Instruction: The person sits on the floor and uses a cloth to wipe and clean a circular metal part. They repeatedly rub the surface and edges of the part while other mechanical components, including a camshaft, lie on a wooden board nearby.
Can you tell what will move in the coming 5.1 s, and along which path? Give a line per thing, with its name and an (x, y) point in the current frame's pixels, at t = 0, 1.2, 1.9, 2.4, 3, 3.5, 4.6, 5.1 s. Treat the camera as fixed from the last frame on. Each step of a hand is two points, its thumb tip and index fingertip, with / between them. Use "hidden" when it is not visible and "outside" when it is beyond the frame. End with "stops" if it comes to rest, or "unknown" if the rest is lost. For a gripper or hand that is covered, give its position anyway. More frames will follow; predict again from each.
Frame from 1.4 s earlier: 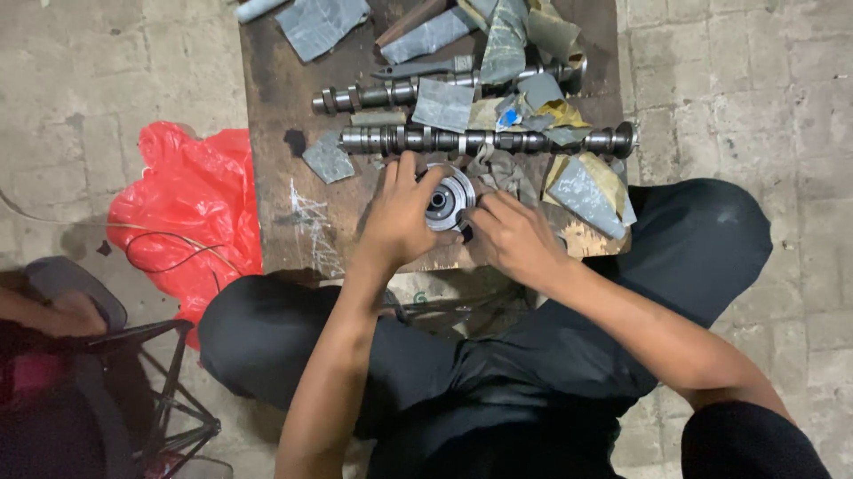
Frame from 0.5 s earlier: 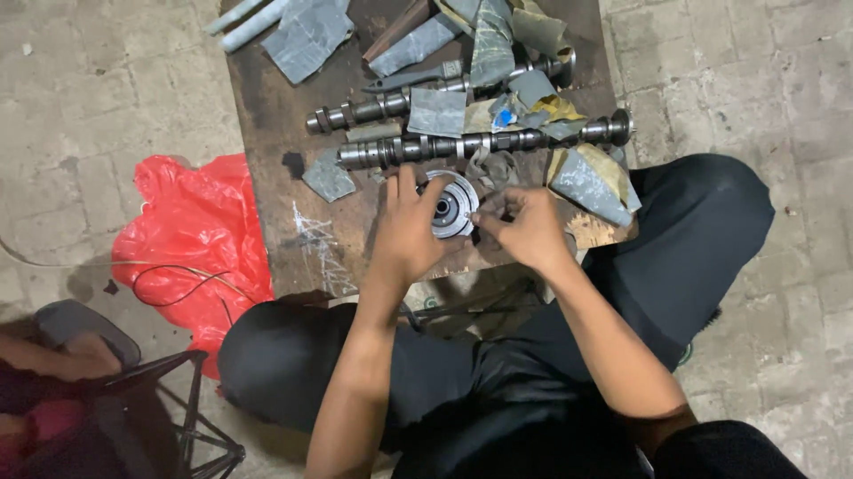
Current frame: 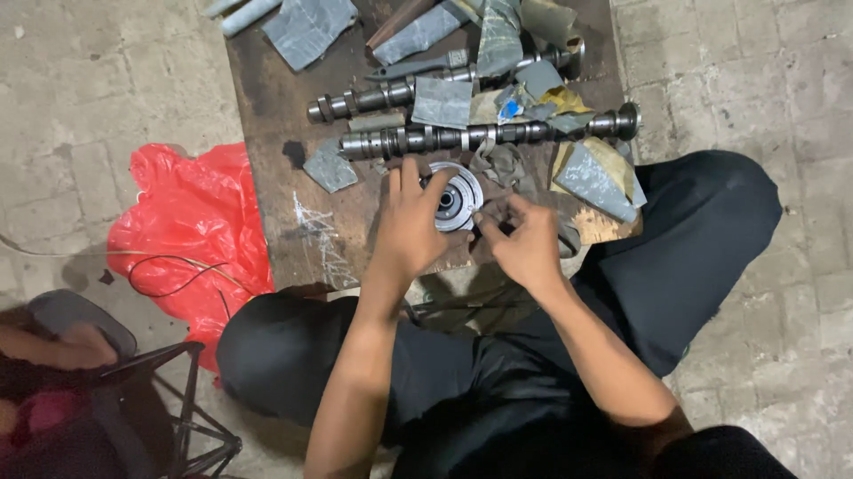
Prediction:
round metal cam gear: (446, 200) (443, 199) (443, 202) (444, 206) (445, 207) (440, 199) (433, 195) (429, 194)
small folded piece of sandpaper: (477, 218) (477, 216) (475, 199) (479, 210) (475, 194) (466, 176) (477, 206) (473, 200)
left hand: (464, 238)/(452, 179) (472, 232)/(430, 169) (474, 245)/(440, 166) (465, 251)/(444, 167) (463, 250)/(448, 151) (472, 231)/(434, 167) (462, 231)/(441, 161) (457, 227)/(425, 156)
right hand: (482, 217)/(482, 218) (481, 220)/(483, 215) (477, 202)/(495, 206) (487, 208)/(507, 226) (477, 189)/(504, 206) (470, 178)/(493, 191) (488, 205)/(491, 194) (482, 202)/(483, 192)

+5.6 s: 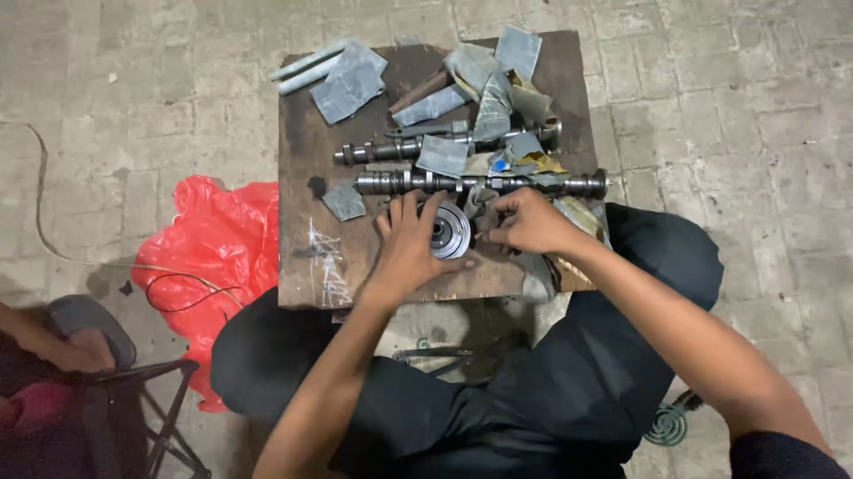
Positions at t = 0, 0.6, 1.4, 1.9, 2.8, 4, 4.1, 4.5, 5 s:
left hand: (468, 268)/(443, 196) (471, 262)/(448, 196) (472, 264)/(451, 195) (471, 260)/(450, 192) (472, 259)/(450, 190) (470, 258)/(451, 189) (470, 261)/(451, 191) (470, 259)/(451, 189) (477, 235)/(467, 218)
right hand: (494, 233)/(487, 228) (475, 245)/(477, 246) (479, 228)/(480, 229) (475, 237)/(471, 235) (488, 235)/(485, 220) (484, 235)/(478, 222) (482, 235)/(475, 222) (486, 236)/(480, 223) (481, 237)/(480, 230)

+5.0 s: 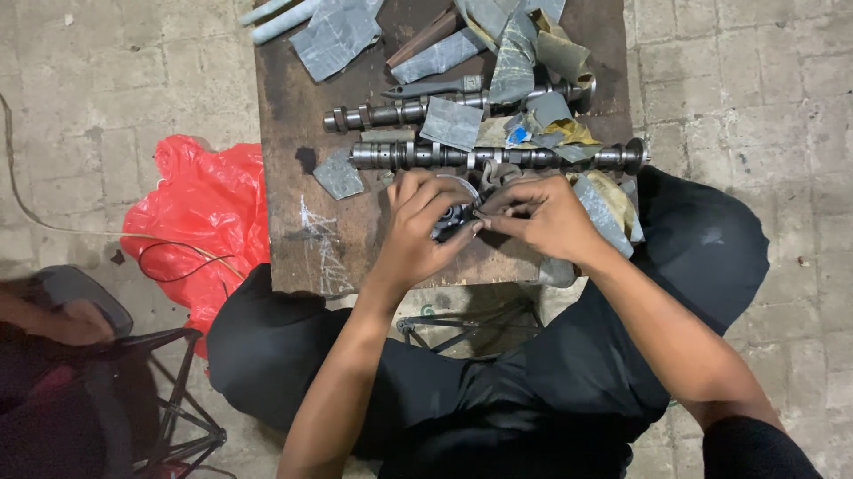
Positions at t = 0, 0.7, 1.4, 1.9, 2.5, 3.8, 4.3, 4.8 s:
small folded piece of sandpaper: (478, 217) (479, 224) (477, 225) (478, 209) (487, 208) (470, 235) (478, 218) (477, 224)
left hand: (484, 226)/(473, 208) (476, 226)/(480, 222) (473, 226)/(475, 224) (470, 237)/(449, 198) (473, 249)/(452, 183) (473, 253)/(456, 174) (468, 257)/(456, 179) (467, 263)/(464, 182)
right hand: (487, 225)/(487, 217) (490, 231)/(488, 216) (482, 232)/(480, 232) (487, 216)/(488, 214) (491, 218)/(503, 218) (475, 239)/(474, 245) (481, 224)/(489, 229) (478, 235)/(495, 237)

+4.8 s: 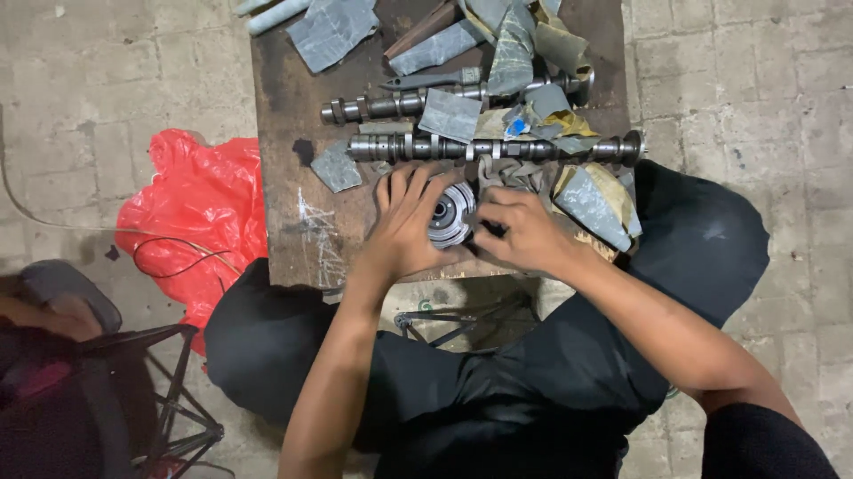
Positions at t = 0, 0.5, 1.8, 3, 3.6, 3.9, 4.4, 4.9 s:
left hand: (462, 258)/(459, 177) (467, 252)/(444, 172) (454, 251)/(450, 168) (466, 249)/(440, 165) stops
right hand: (473, 230)/(490, 232) (474, 219)/(486, 216) (471, 242)/(483, 240) (479, 217)/(480, 227) (475, 219)/(483, 217) (479, 212)/(487, 216) (466, 240)/(468, 237) (479, 224)/(473, 221)

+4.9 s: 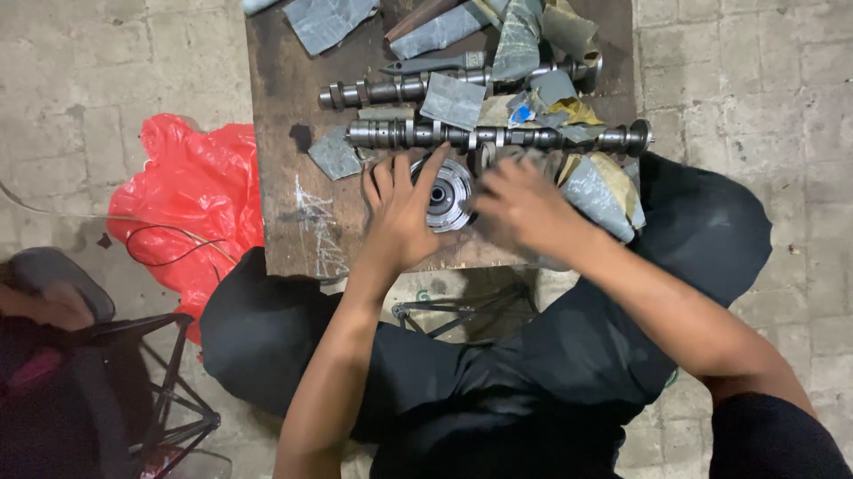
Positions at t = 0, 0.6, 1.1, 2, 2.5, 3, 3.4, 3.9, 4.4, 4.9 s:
small folded piece of sandpaper: (469, 204) (459, 221) (476, 191) (465, 215) (469, 210) (461, 218) (465, 210) (456, 220) (467, 204) (471, 214)
left hand: (462, 240)/(445, 145) (459, 239)/(452, 151) (464, 236)/(455, 154) (459, 245)/(451, 157) (451, 244)/(453, 151) (452, 238)/(465, 162) (448, 235)/(463, 165) stops
right hand: (481, 212)/(475, 209) (467, 228)/(473, 231) (485, 196)/(498, 201) (467, 226)/(476, 228) (475, 211)/(485, 222) (468, 226)/(470, 232) (474, 217)/(475, 223) (457, 226)/(467, 238) (468, 210)/(476, 217) (480, 221)/(477, 211)

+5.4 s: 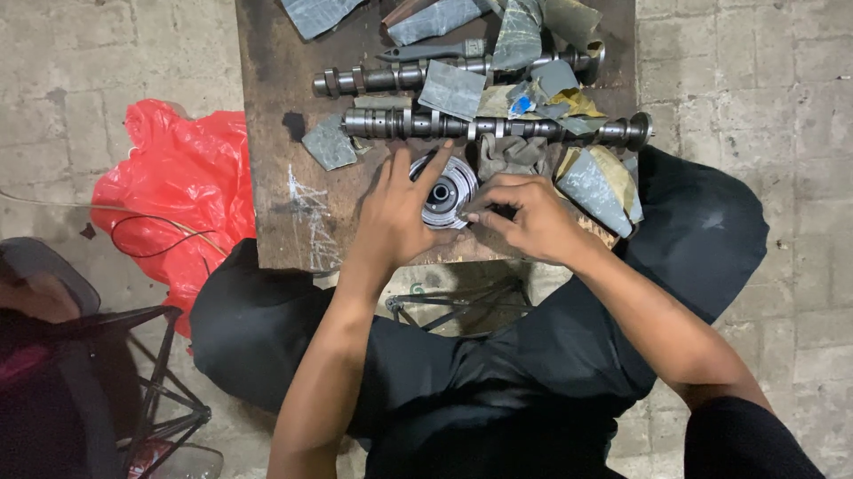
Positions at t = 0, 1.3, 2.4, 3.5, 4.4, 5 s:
left hand: (456, 238)/(448, 143) (463, 239)/(445, 155) (469, 212)/(470, 209) (469, 208)/(478, 202) (471, 217)/(483, 197) (472, 217)/(482, 193)
right hand: (476, 219)/(471, 217) (477, 197)/(487, 209) (476, 225)/(481, 211) (485, 210)/(482, 224) (486, 214)/(488, 212) (486, 205)/(490, 217)

